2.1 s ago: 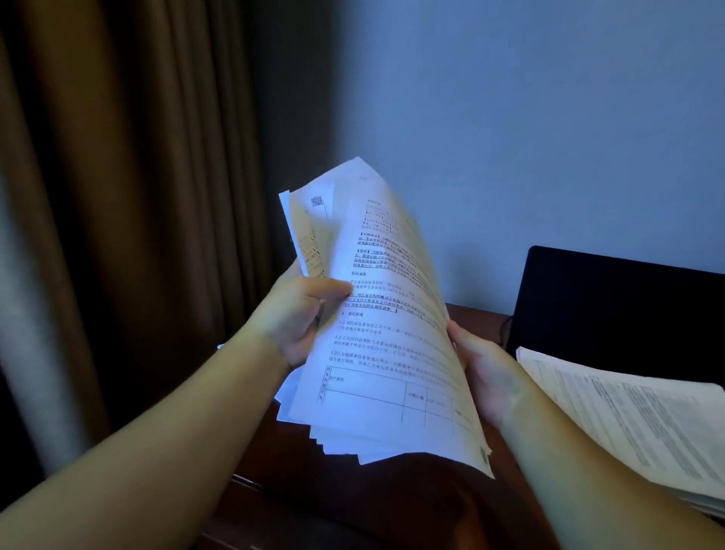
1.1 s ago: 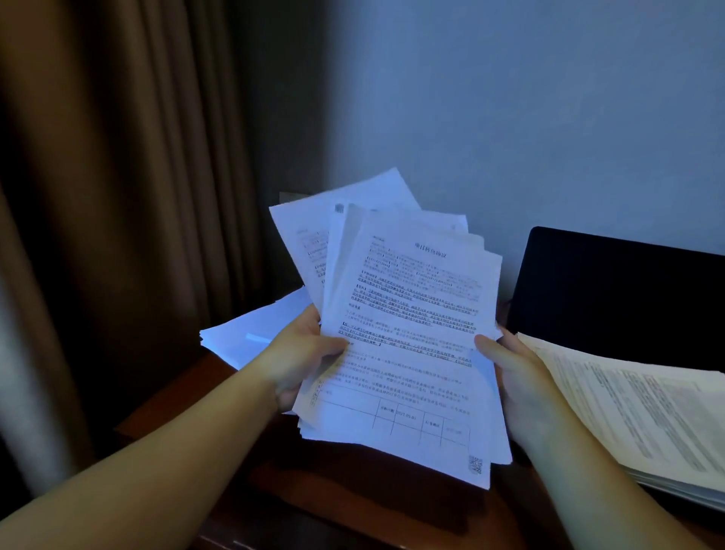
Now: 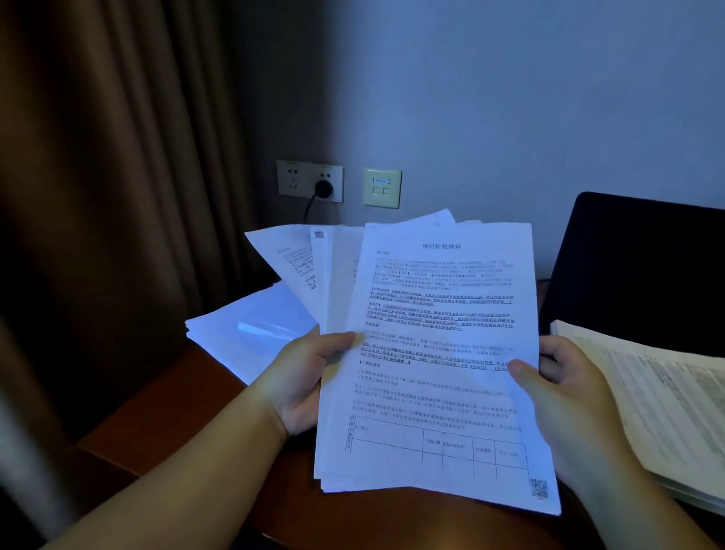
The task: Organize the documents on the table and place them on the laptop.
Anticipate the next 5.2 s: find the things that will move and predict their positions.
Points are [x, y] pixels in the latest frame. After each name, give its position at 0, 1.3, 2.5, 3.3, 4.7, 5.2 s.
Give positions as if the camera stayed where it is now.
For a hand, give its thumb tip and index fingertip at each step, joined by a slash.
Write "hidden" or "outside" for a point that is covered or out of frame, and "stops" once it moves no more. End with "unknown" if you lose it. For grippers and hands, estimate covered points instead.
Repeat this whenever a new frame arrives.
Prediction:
sheaf of printed contract pages: [431, 357] [431, 384] [439, 365] [441, 363] [449, 347] [442, 360]
left hand: [363, 345]/[377, 321] [331, 327]/[365, 314] [342, 320]/[372, 326] [343, 324]/[366, 314] [340, 318]/[357, 314] [334, 316]/[360, 311]
right hand: [511, 358]/[510, 351] [503, 378]/[490, 358] [510, 375]/[494, 351] [509, 375]/[493, 354] [523, 371]/[514, 355] [505, 375]/[488, 352]

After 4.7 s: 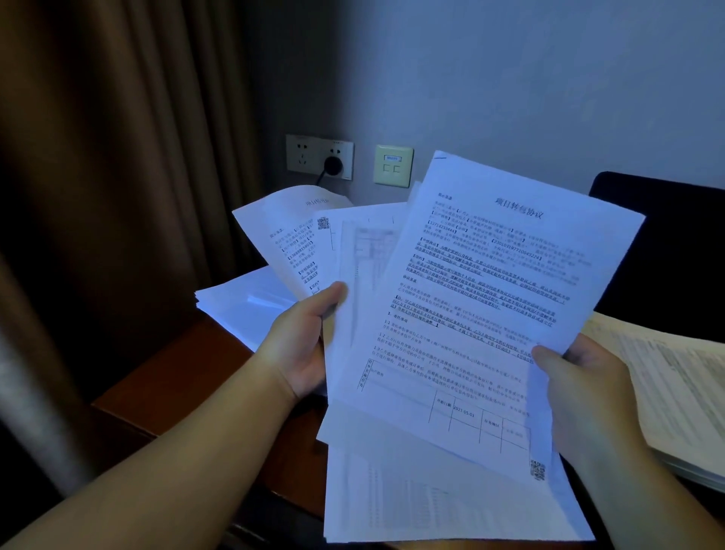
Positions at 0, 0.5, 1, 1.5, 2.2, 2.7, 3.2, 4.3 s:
sheaf of printed contract pages: [459, 323] [451, 335] [453, 330] [459, 326] [457, 316] [469, 312] [459, 330] [441, 355]
left hand: [350, 291]/[367, 288] [345, 288]/[370, 286] [355, 309]/[359, 283] [350, 298]/[364, 284] [346, 290]/[366, 281] [358, 302]/[365, 282] [337, 310]/[337, 282] [358, 294]/[367, 284]
right hand: [532, 350]/[525, 333] [514, 353]/[499, 329] [523, 352]/[507, 330] [523, 349]/[517, 330] [521, 348]/[513, 328] [523, 351]/[519, 325] [530, 348]/[521, 333] [503, 351]/[500, 323]

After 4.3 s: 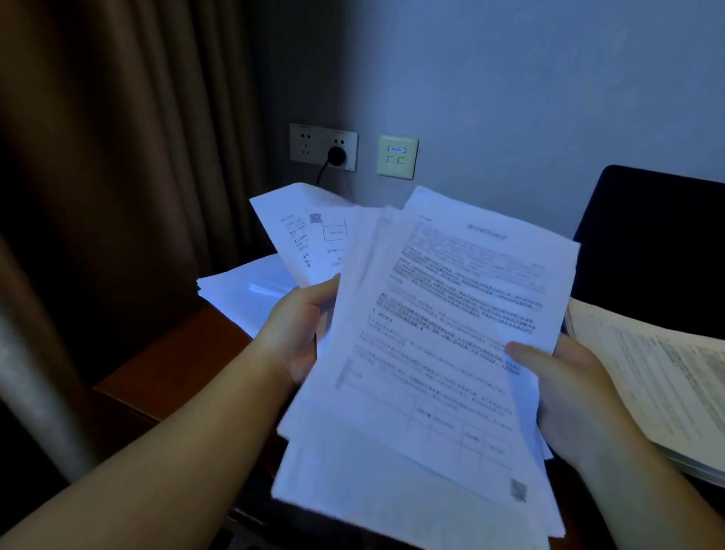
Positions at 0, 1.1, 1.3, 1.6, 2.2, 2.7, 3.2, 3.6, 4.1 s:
sheaf of printed contract pages: [442, 346] [510, 313] [507, 308] [484, 328] [492, 319] [513, 309] [506, 315] [485, 328] [476, 337]
left hand: [360, 284]/[369, 275] [364, 293]/[369, 277] [355, 306]/[371, 281] [344, 321]/[369, 293] [376, 319]/[394, 296] [341, 348]/[365, 320] [318, 355]/[333, 315] [278, 312]/[296, 302] [276, 267]/[293, 270]
right hand: [505, 344]/[502, 315] [570, 325]/[559, 318] [561, 323]/[553, 308] [543, 329]/[533, 308] [542, 331]/[545, 301] [552, 333]/[562, 308] [554, 329]/[552, 322] [533, 340]/[532, 303] [529, 335]/[517, 297]

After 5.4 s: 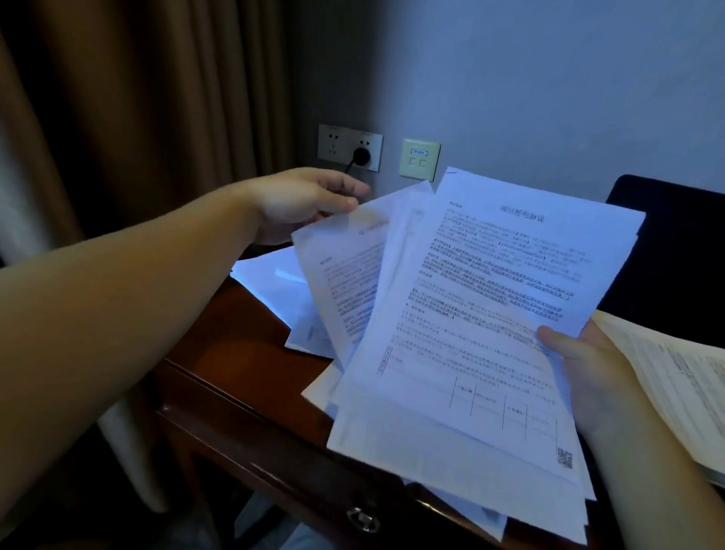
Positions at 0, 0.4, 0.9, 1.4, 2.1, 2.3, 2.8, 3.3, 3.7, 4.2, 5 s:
sheaf of printed contract pages: [487, 329] [501, 304] [478, 337] [479, 324] [492, 323] [491, 319] [527, 228] [522, 270] [526, 274] [554, 250] [538, 269]
left hand: [355, 206]/[369, 199] [370, 274]/[380, 259] [373, 265]/[382, 250] [398, 251]/[417, 254] [402, 233]/[439, 272] [422, 287]/[428, 281] [411, 248]/[429, 211] [420, 258]/[423, 245] [452, 244]/[435, 207] [478, 190]/[459, 176] [471, 156]/[474, 64]
right hand: [532, 329]/[531, 288] [548, 319]/[549, 286] [535, 330]/[521, 291] [537, 326]/[535, 285] [555, 323]/[549, 281] [550, 323]/[560, 277] [590, 260]/[603, 217] [598, 297]/[597, 260] [621, 300]/[618, 257] [642, 245]/[647, 220] [600, 275]/[607, 250]

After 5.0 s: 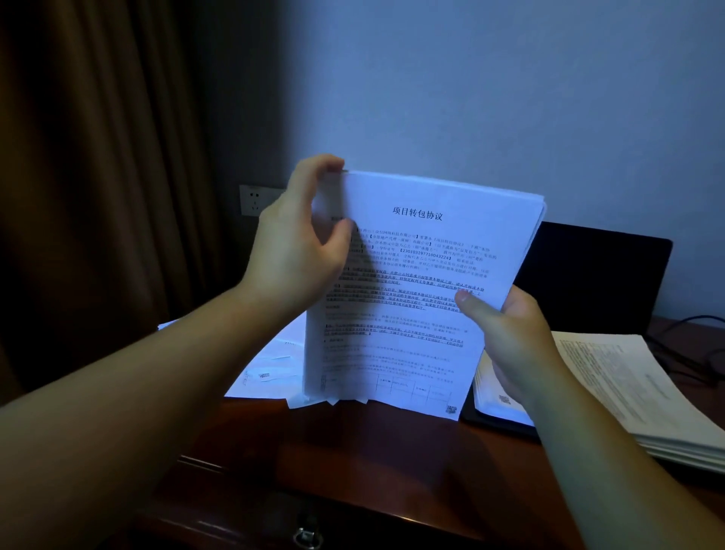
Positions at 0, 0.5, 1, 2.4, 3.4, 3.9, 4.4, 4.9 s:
sheaf of printed contract pages: [408, 295] [411, 293] [411, 285] [557, 349] [559, 362] [561, 371] [579, 378] [579, 378]
left hand: [345, 221]/[333, 164] [356, 263]/[325, 207] [338, 356]/[344, 342] [481, 352]/[482, 350] [487, 345]/[491, 344] [475, 353]/[481, 352] [397, 328]/[402, 316] [315, 309]/[316, 294]
right hand: [455, 293]/[454, 274] [444, 320]/[443, 299] [438, 340]/[428, 328] [565, 381]/[546, 375] [570, 379]/[537, 393] [524, 402]/[515, 407] [448, 364]/[433, 366] [369, 319]/[354, 306]

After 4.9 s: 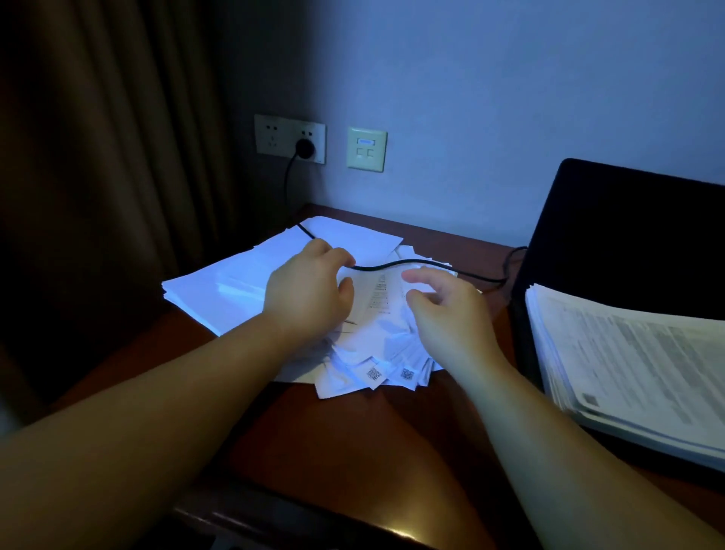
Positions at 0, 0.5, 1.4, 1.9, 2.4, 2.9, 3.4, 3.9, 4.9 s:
bunch of loose white sheets: [357, 278] [357, 278] [357, 278] [357, 278] [357, 278] [353, 279] [342, 274] [332, 276] [387, 330]
left hand: [347, 274]/[349, 255] [354, 319]/[362, 259] [357, 331]/[365, 274] [354, 331]/[365, 277] [356, 332]/[366, 266] [356, 314]/[357, 298] [346, 310]/[372, 307] [331, 322]/[351, 309] [363, 344]/[380, 343]
right hand: [418, 292]/[400, 275] [417, 282]/[431, 233] [458, 274]/[487, 255] [462, 279]/[473, 271] [461, 284]/[501, 257] [391, 293]/[382, 290] [357, 296]/[358, 295] [360, 311]/[370, 302] [437, 370]/[428, 326]

